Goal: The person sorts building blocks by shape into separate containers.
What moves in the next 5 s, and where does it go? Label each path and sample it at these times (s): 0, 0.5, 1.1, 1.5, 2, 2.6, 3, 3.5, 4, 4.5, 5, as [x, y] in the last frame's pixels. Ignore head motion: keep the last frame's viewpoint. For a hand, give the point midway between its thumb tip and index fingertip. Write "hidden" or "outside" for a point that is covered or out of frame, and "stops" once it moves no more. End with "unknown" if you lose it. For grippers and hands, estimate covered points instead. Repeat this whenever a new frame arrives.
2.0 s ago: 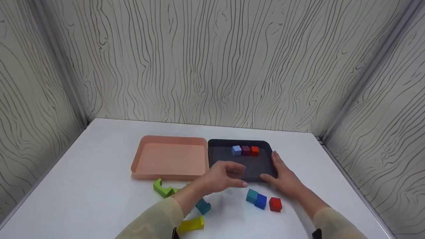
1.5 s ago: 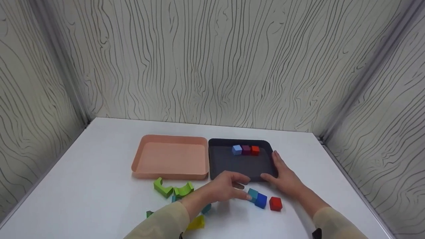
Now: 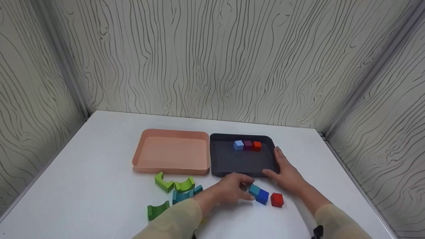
teal cube block: [254, 191] [255, 193] [254, 193] [254, 193] [254, 193] [252, 170] [245, 152] [242, 147] [240, 146] [239, 148] [242, 151]
left hand: [259, 196] [259, 197] [258, 198] [258, 197] [259, 197] [257, 174] [250, 156] [246, 152] [243, 151] [243, 153] [245, 157]

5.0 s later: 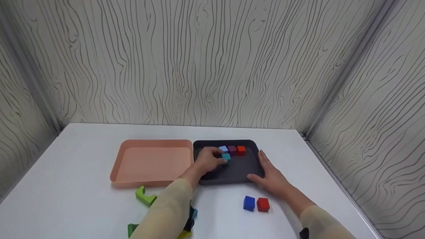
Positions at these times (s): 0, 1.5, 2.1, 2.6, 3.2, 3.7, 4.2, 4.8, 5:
left hand: [230, 162] [227, 159] [227, 152] [234, 155] [249, 186] [253, 202] [252, 204] [254, 205] [255, 205]

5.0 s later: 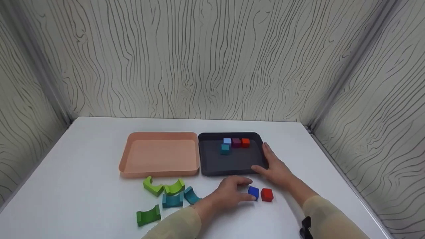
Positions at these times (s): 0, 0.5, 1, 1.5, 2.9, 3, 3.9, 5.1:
dark blue cube block: [254, 193] [254, 193] [254, 193] [255, 187] [250, 144] [250, 145] [254, 150] [251, 151]
left hand: [259, 195] [259, 197] [259, 197] [260, 190] [254, 149] [254, 150] [257, 155] [256, 153]

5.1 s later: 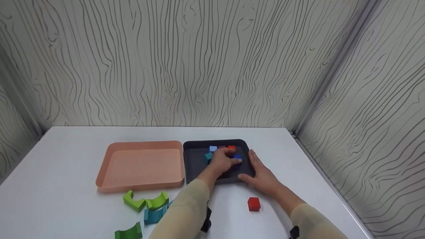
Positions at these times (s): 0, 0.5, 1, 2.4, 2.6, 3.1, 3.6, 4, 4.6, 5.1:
red cube block: [254, 204] [254, 204] [254, 204] [254, 204] [254, 204] [254, 203] [255, 204] [255, 204] [256, 205] [245, 176]
left hand: [243, 161] [246, 150] [255, 168] [260, 208] [260, 207] [261, 207] [260, 208] [261, 209] [263, 210] [250, 181]

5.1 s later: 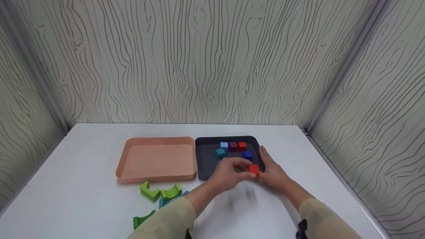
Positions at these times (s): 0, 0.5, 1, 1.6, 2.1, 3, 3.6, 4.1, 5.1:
red cube block: [254, 170] [238, 154] [235, 157] [233, 158] stops
left hand: [260, 175] [244, 159] [239, 161] [238, 162] [238, 163] [237, 163] [236, 156] [230, 147] [197, 147]

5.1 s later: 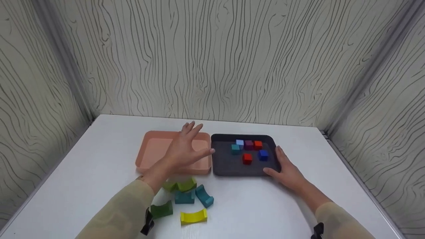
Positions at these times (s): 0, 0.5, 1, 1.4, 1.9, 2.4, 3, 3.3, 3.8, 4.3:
left hand: [213, 143] [185, 150] [165, 157] [162, 160] stops

